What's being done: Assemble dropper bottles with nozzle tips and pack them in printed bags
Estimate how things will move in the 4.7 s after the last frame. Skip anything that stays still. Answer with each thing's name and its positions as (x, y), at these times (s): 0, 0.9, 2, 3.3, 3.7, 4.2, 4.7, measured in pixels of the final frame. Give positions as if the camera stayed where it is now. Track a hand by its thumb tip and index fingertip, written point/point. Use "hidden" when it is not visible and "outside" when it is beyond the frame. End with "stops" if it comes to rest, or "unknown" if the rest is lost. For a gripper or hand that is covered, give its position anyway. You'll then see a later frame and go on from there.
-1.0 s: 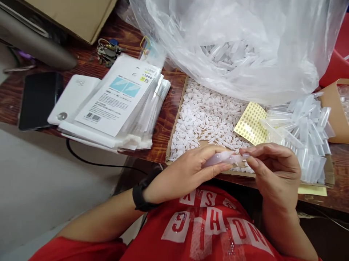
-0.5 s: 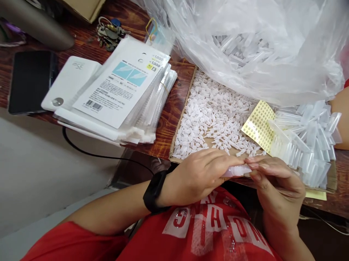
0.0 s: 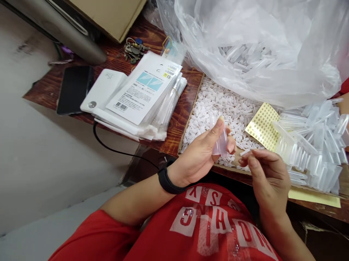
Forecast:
pair of translucent dropper bottles: (220, 140) (234, 147) (267, 177) (268, 196) (268, 184) (265, 176) (260, 171)
small clear bottle cap: hidden hidden hidden (280, 197) (278, 181) (271, 161) (271, 164)
left hand: (228, 115)/(232, 135) (252, 151)/(242, 158) (289, 182)/(259, 185) (274, 204)/(255, 196) (281, 192)/(260, 189) (290, 181)/(277, 181) (281, 185)/(266, 184)
right hand: (248, 160)/(251, 152) outside outside (278, 201)/(279, 197) (346, 167)/(319, 170) (344, 119)/outside unknown

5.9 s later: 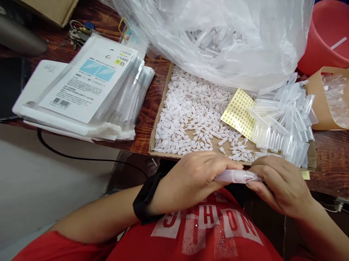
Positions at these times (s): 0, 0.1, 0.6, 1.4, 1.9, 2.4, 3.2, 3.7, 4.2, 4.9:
pair of translucent dropper bottles: (230, 176) (230, 178) (231, 178) (203, 131) (209, 139) (219, 137) (225, 137) (196, 111) outside (69, 21)
clear bag with printed card: (89, 80) (89, 80) (89, 80) (89, 80) (89, 80) (97, 77) (46, 41) (96, 51) (58, 35) outside
clear bag with printed card: hidden hidden hidden hidden hidden hidden hidden (135, 110) (121, 116) (95, 105)
left hand: (233, 179)/(240, 172) (233, 179)/(241, 173) (228, 175)/(239, 171) (214, 118)/(222, 140) (187, 135)/(192, 117) (79, 71)/(56, 78) unknown
right hand: (246, 183)/(248, 174) (247, 185)/(248, 177) (246, 181)/(245, 176) (233, 152)/(234, 148) (222, 150)/(227, 138) (224, 147)/(231, 134) (233, 147)/(237, 133) (204, 128)/(204, 114) outside/(98, 4) (76, 28)/(97, 28)

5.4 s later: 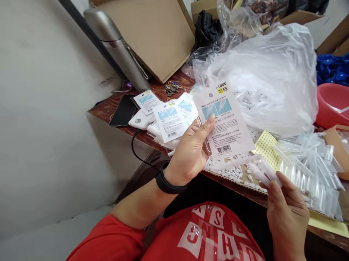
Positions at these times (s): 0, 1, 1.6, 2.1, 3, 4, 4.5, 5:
pair of translucent dropper bottles: (264, 173) (258, 216) (257, 195) (267, 191) (263, 175) hidden hidden hidden
clear bag with printed card: (224, 122) (270, 157) (275, 159) (247, 139) (248, 144) (248, 151) (254, 163) (252, 158)
white adhesive backing strip: hidden hidden hidden (255, 184) hidden (259, 192) (258, 203) (249, 193)
left hand: (217, 115)/(224, 110) (274, 156)/(282, 155) (278, 168)/(281, 168) (254, 142)/(255, 135) (258, 149)/(256, 145) (252, 156)/(257, 154) (263, 170)/(267, 169) (259, 164)/(263, 154)
right hand: (271, 182)/(278, 175) (273, 221)/(275, 208) (269, 201)/(268, 189) (281, 206)/(284, 197) (261, 192)/(276, 178) (264, 186)/(270, 181) (256, 191)/(272, 168) (253, 182)/(252, 170)

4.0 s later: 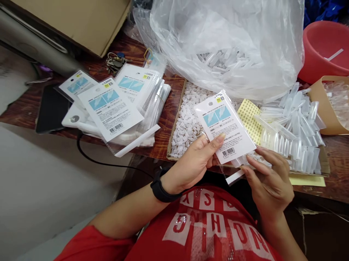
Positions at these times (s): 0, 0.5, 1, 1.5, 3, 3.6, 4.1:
clear bag with printed card: (225, 129) (231, 142) (229, 135) (230, 136) (233, 138) (234, 135) (241, 134)
white adhesive backing strip: (236, 176) (233, 189) (225, 179) (230, 180) (232, 186) (232, 181) (226, 180)
left hand: (226, 135)/(233, 131) (237, 151)/(245, 147) (233, 145)/(239, 130) (236, 145)/(241, 133) (232, 152)/(238, 135) (227, 150)/(235, 135) (236, 157)/(246, 137)
right hand: (244, 164)/(249, 159) (236, 172)/(249, 146) (233, 162)/(229, 151) (233, 154)/(232, 143) (244, 161)/(244, 145) (246, 169)/(245, 156) (232, 181)/(231, 180)

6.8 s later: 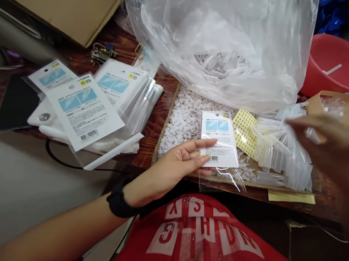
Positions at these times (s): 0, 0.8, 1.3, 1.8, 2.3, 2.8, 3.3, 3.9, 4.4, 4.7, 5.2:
clear bag with printed card: (218, 140) (220, 170) (223, 170) (223, 170) (224, 170) (221, 170) (219, 168) stops
left hand: (217, 157)/(218, 143) (215, 186)/(223, 173) (214, 187)/(221, 172) (215, 186)/(222, 173) (215, 195)/(224, 172) (210, 199)/(225, 173) (208, 202)/(223, 172) (211, 198)/(223, 172) (211, 197)/(224, 172) (211, 196)/(224, 172) (213, 192)/(223, 172)

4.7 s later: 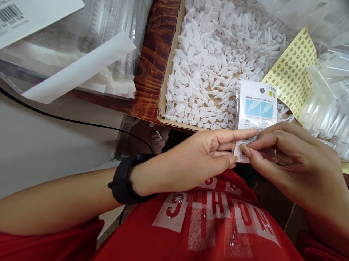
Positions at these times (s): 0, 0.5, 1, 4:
clear bag with printed card: (257, 123) (257, 123) (257, 128) (288, 199)
right hand: (250, 148)/(251, 152) (249, 147)/(249, 151) (280, 173)/(286, 163) (314, 206)/(314, 207)

